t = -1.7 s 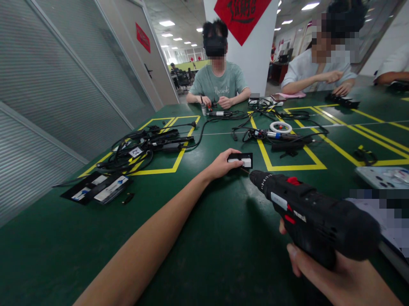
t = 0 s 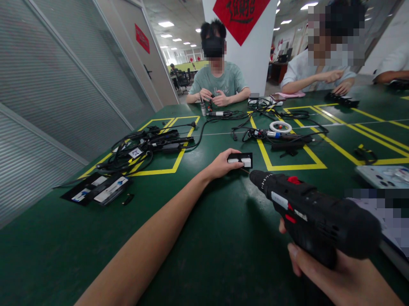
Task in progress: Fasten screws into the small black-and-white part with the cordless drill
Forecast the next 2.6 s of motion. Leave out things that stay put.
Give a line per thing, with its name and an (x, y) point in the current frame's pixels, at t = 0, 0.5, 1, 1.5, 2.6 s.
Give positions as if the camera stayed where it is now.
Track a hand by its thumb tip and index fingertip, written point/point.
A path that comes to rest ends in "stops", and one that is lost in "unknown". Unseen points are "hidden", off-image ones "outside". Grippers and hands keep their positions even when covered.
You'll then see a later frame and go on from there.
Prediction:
right hand: (294, 244)/(290, 245) (295, 243)/(295, 256) (295, 244)/(293, 252) (297, 245)/(297, 260) (296, 243)/(299, 260)

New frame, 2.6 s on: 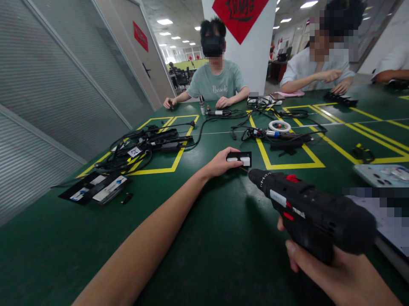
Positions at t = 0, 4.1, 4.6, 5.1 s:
black cordless drill: (311, 214) hidden hidden (268, 236)

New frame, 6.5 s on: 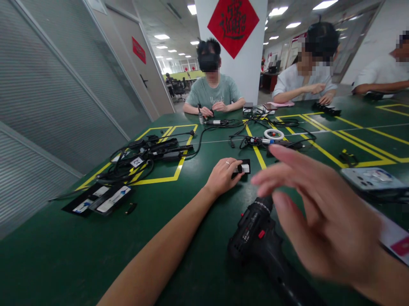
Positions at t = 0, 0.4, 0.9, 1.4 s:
right hand: (266, 175)/(259, 156) (241, 164)/(242, 155) (245, 161)/(243, 160) (244, 170)/(245, 163)

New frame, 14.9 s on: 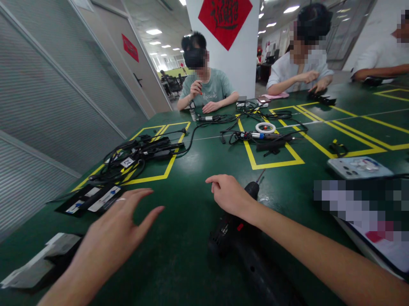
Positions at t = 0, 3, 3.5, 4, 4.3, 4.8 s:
small black-and-white part: (43, 262) hidden hidden hidden (203, 184) (221, 173)
right hand: (207, 187)/(206, 183) (208, 192)/(208, 187) (207, 192)/(208, 186) (206, 193)/(207, 188) (217, 172)/(216, 168) (228, 169)/(228, 165)

